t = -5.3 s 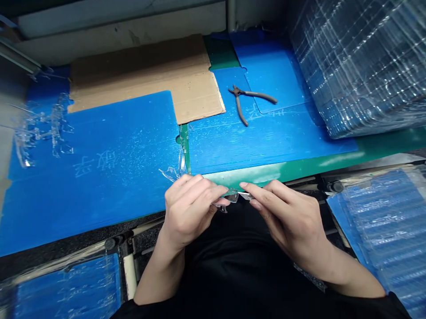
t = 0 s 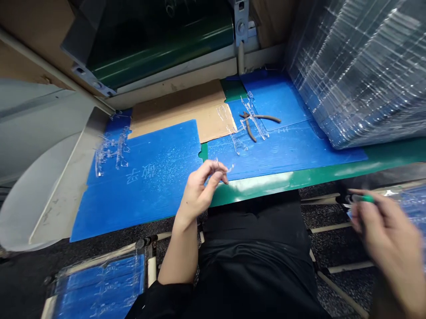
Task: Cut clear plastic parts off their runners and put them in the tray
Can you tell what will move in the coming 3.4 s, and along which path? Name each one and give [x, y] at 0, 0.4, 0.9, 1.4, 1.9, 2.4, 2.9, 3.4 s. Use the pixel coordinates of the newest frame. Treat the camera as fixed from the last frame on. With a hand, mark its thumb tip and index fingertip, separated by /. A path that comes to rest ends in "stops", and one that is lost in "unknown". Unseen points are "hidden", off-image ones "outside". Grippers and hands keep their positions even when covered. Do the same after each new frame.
green utility knife: [365, 198] [255, 203] [251, 209] [260, 190] [250, 209] [258, 211] [258, 218] [258, 216]
clear plastic part: [218, 172] [216, 197] [216, 198] [227, 208] [237, 207] [243, 212] [244, 216] [244, 218]
left hand: [219, 173]/[224, 172] [226, 203]/[228, 201] [229, 206]/[229, 201] [231, 215]/[235, 213] [232, 208]/[244, 219] [236, 213]/[247, 221] [237, 213]/[247, 227] [235, 215]/[248, 228]
right hand: [344, 201]/[334, 191] [259, 209]/[247, 194] [254, 214]/[245, 200] [260, 196]/[252, 183] [257, 215]/[241, 195] [267, 216]/[251, 195] [269, 222]/[250, 201] [265, 222]/[250, 200]

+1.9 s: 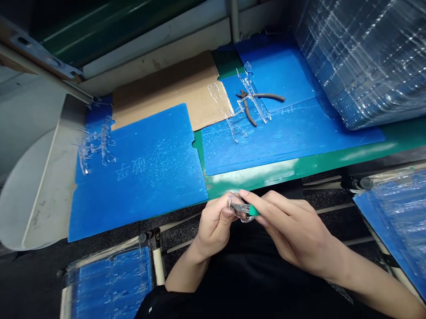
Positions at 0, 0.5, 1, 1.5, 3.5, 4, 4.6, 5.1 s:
green utility knife: [252, 210] [261, 213] [261, 222] [262, 219] hidden [244, 213] outside outside
clear plastic part: [236, 207] [244, 213] [245, 218] [245, 220] outside hidden hidden hidden
left hand: [230, 210]/[245, 219] [235, 216]/[248, 222] [236, 218]/[249, 229] [234, 218]/[249, 229] outside unknown
right hand: [260, 215]/[241, 193] [272, 217]/[252, 193] [276, 225]/[252, 202] [270, 224]/[251, 200] unknown

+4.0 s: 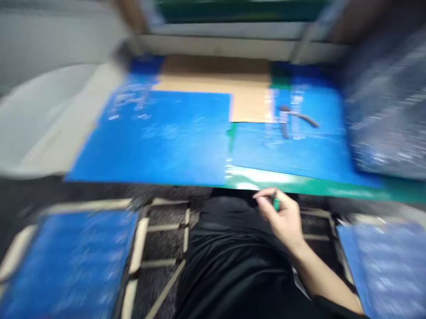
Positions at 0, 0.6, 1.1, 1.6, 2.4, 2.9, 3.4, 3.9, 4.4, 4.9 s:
green utility knife: [276, 204] outside outside outside outside outside outside [403, 249] [383, 252] [382, 250]
clear plastic part: hidden hidden outside [405, 250] [407, 210] outside outside [344, 211] [326, 204] [327, 207]
right hand: [260, 200]/[258, 201] outside outside [415, 255]/[389, 256] outside outside outside [372, 239]/[370, 218] [391, 260]/[372, 246] [390, 256]/[368, 243]

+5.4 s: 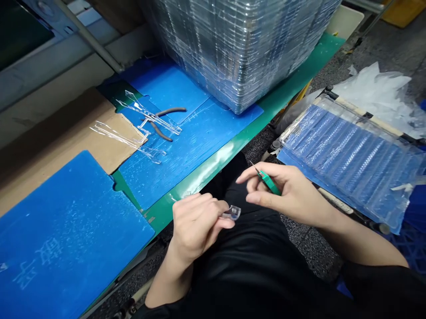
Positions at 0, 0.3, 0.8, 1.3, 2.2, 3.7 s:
green utility knife: [268, 182] [270, 185] [279, 189] [279, 182] [367, 155] [269, 205]
clear plastic part: [216, 210] [226, 206] [233, 211] [255, 192] [351, 165] hidden
left hand: [231, 221]/[227, 214] [228, 211]/[235, 212] [236, 217]/[239, 213] [296, 256]/[276, 237] [307, 201]/[311, 195] [243, 166]/[255, 161]
right hand: [242, 194]/[239, 184] [232, 212]/[229, 204] [239, 213]/[235, 204] [258, 190]/[257, 187] [350, 156]/[354, 156] [261, 172]/[258, 181]

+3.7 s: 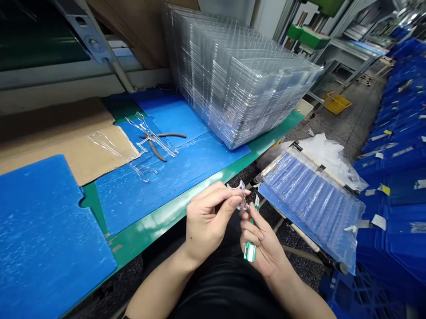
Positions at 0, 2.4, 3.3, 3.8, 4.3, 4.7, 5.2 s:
green utility knife: [252, 235] [306, 185] [181, 120] [191, 126] stops
brown-handled cutting pliers: [156, 141] [156, 141] [156, 141] [166, 136] [150, 233] [152, 233] [150, 236]
clear plastic part: [242, 197] [305, 191] hidden hidden hidden hidden hidden
clear plastic part: [120, 157] [120, 157] [129, 154] outside [30, 242] [59, 236] [65, 239]
clear plastic part: [153, 136] [153, 136] [153, 136] [50, 179] [96, 179] [129, 187] [138, 191]
clear plastic runner: [141, 147] [141, 147] [141, 147] [29, 207] [79, 208] [107, 210] [114, 214]
left hand: [240, 196]/[250, 194] [241, 233]/[246, 227] [124, 159]/[146, 155] outside/[22, 197] outside/[65, 205] [41, 225]/[96, 207] [53, 225]/[103, 211]
right hand: [247, 202]/[245, 210] [303, 187]/[309, 186] [172, 127]/[176, 118] [157, 145]/[164, 135] [112, 268]/[119, 265] [119, 262]/[127, 263] [126, 268]/[130, 270]

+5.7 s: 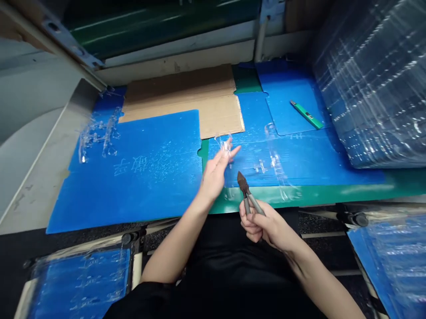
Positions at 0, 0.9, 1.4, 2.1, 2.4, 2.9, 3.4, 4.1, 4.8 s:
green utility knife: [307, 115] [307, 115] [307, 115] [307, 115] [307, 115] [307, 115] [296, 105] [248, 209] [256, 188]
brown-handled cutting pliers: [248, 195] [302, 233] [258, 212] [244, 209] [249, 209] [281, 130] [272, 118] stops
clear plastic part: [276, 162] [325, 158] [242, 185] [233, 187] [235, 187] [220, 145] [209, 182] [203, 201] [216, 214]
clear plastic runner: [260, 167] [288, 172] [266, 183] [257, 186] [259, 186] [223, 124] stops
left hand: [229, 151]/[242, 150] [327, 177]/[305, 172] [247, 179]/[241, 192] [233, 182]/[230, 196] [238, 183]/[234, 198] [232, 140]/[225, 154] [214, 175]/[215, 167] [219, 208]/[221, 202] [229, 224]/[233, 220]
right hand: [242, 220]/[244, 219] [294, 254]/[287, 251] [253, 229]/[252, 231] [242, 229]/[240, 230] [246, 231]/[247, 234] [270, 134]/[272, 140] [304, 100]/[304, 102] [245, 213]/[241, 208] [254, 198]/[249, 191]

